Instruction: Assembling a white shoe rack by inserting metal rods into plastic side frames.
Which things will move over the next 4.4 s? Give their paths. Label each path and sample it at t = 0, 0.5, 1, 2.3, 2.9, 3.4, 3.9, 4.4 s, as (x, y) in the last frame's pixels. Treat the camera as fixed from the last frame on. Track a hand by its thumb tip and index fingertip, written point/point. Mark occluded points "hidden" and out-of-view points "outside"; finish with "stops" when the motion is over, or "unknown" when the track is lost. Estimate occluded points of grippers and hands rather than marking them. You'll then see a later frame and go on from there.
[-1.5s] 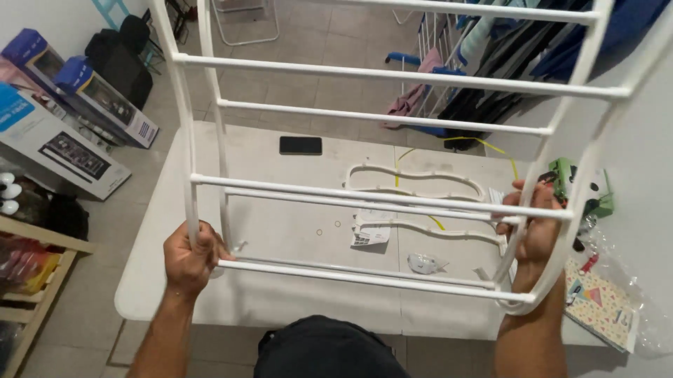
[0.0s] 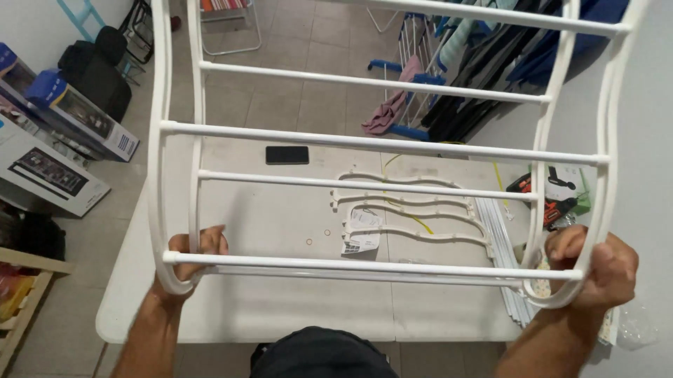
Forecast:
assembled white shoe rack section: (379, 147) (372, 147) (356, 175) (374, 283) (354, 267) (398, 200) (414, 176) (350, 260)
left hand: (213, 257)/(195, 265) (115, 227)/(166, 181) outside/(51, 156) (97, 281)/(154, 230) (96, 280)/(68, 164) (111, 251)/(149, 233) (290, 314)/(309, 295) (201, 375)/(213, 361)
right hand: (598, 254)/(562, 254) (597, 274)/(567, 245) (637, 255)/outside (658, 311)/outside outside/(632, 209) unknown

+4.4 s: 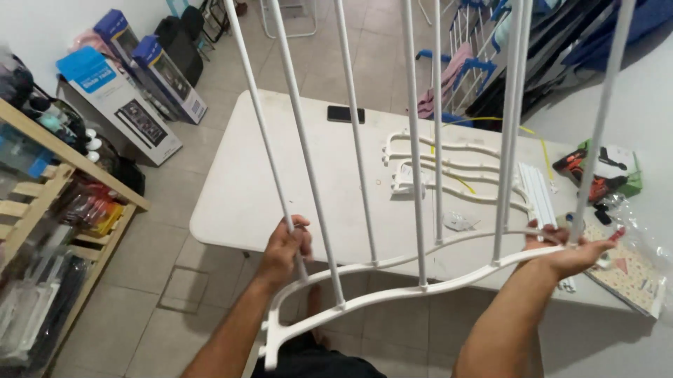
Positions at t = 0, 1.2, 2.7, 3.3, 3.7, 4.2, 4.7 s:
assembled white shoe rack section: (421, 158) (31, 100) outside outside (206, 4) (185, 15) (175, 0)
left hand: (300, 232)/(306, 229) outside (200, 3)/(205, 8) outside/(158, 3) (175, 31)/(185, 38) (171, 39)/(172, 46) (160, 28)/(155, 35)
right hand: (609, 248)/(578, 235) (190, 196)/(197, 201) outside outside (215, 12)/(216, 18) (196, 27)/(195, 32) (184, 5)/(178, 3)

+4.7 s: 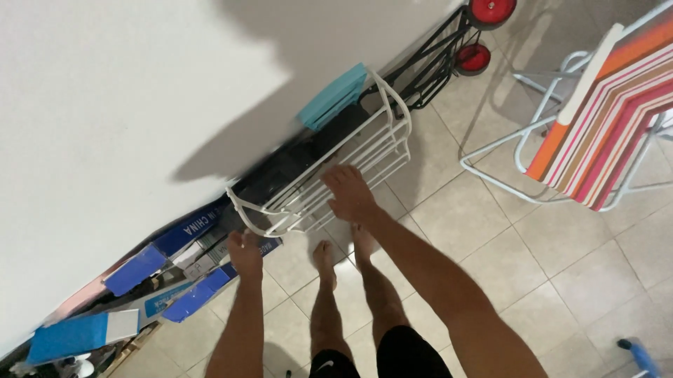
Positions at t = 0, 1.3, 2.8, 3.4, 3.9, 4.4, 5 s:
left hand: (251, 233)/(238, 232) outside outside outside outside outside outside
right hand: (328, 202)/(322, 178) outside outside outside outside outside outside

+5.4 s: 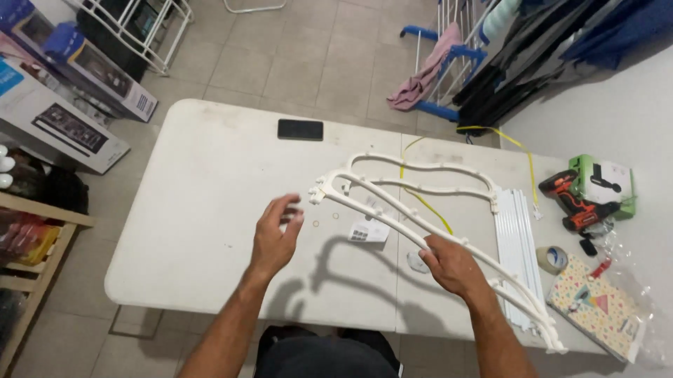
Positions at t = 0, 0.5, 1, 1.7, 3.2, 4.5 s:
wavy white plastic side frame: (431, 247) (407, 308) (418, 311) (408, 308) (365, 293) (431, 254)
wavy white plastic side frame: (431, 250) (408, 307) (420, 309) (412, 309) (370, 294) (431, 260)
small tan rubber band: hidden hidden hidden (303, 241) (314, 250) hidden
left hand: (300, 218)/(299, 200) (281, 256)/(287, 260) (277, 282)/(278, 287) (278, 253)/(279, 260) (296, 237)/(295, 245) (313, 247)/(313, 229)
right hand: (423, 254)/(426, 251) (405, 314)/(413, 317) (402, 324)/(412, 325) (403, 324)/(404, 327) (396, 340)/(393, 343) (459, 241)/(446, 242)

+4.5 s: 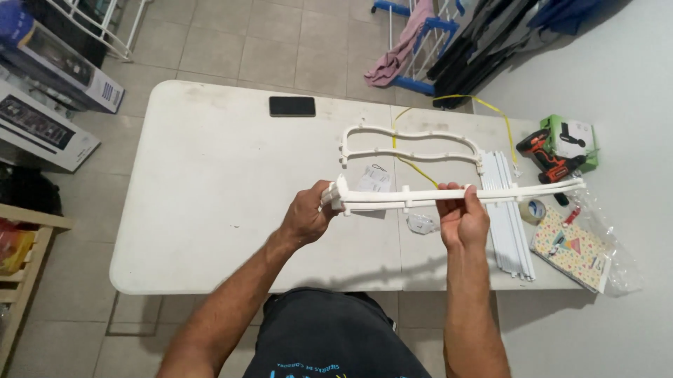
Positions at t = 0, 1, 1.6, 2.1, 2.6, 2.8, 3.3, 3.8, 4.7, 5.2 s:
wavy white plastic side frame: (457, 194) (342, 252) (333, 251) (253, 187) (189, 190) (196, 195) stops
wavy white plastic side frame: (457, 200) (342, 256) (333, 255) (330, 249) (338, 257) (340, 266) (329, 265) (345, 170) (318, 258) (317, 253)
left hand: (345, 202)/(340, 187) (248, 228)/(250, 228) (248, 246)/(241, 248) (179, 264)/(175, 270) (167, 283)/(159, 296) (178, 278)/(173, 284) (308, 283)/(307, 280) (314, 228)/(315, 239) (271, 281)/(270, 281) (283, 275)/(282, 278)
right hand: (472, 186)/(461, 189) (380, 256)/(380, 247) (376, 253)/(378, 248) (375, 217)/(383, 201) (382, 292)/(387, 283) (380, 295)/(385, 290) (392, 283)/(391, 289) (356, 273)/(360, 272) (403, 263)/(412, 263) (457, 259)/(462, 259)

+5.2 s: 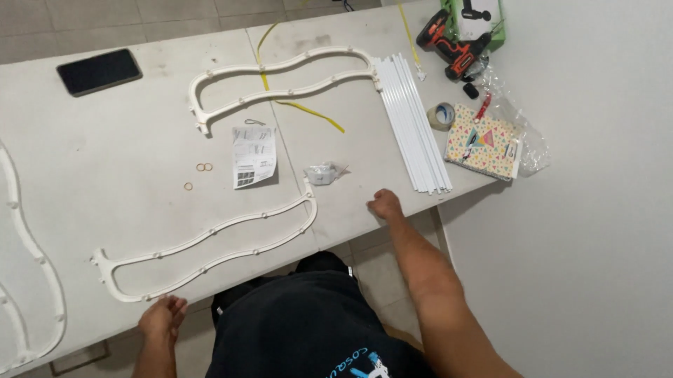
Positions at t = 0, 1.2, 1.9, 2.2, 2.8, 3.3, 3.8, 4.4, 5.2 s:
wavy white plastic side frame: (208, 247) (208, 247) (208, 247) (208, 247) (213, 258) (206, 254) (200, 254) (200, 263) (206, 258)
bundle of white metal rods: (406, 126) (411, 130) (288, 167) (240, 181) (266, 186) (274, 176) (273, 174) (236, 202) (262, 171)
white metal rod: hidden hidden hidden (304, 168) (387, 241) (364, 237) (352, 194) (350, 186) (350, 186)
white metal rod: hidden hidden hidden hidden hidden hidden hidden (239, 190) (391, 273)
left hand: (172, 300)/(175, 301) (252, 318)/(243, 323) (333, 183)/(326, 194) (271, 206)/(271, 207) (259, 232)/(258, 227) (262, 220)/(263, 219) (259, 218)/(261, 218) (252, 210)/(260, 213) (258, 221)/(261, 216)
right hand: (367, 205)/(374, 200) (410, 157)/(412, 152) (319, 205)/(313, 217) (322, 214)/(315, 222) (338, 209)/(335, 227) (319, 206)/(324, 223) (306, 191)/(314, 202) (267, 243)/(274, 244) (317, 261)/(312, 265)

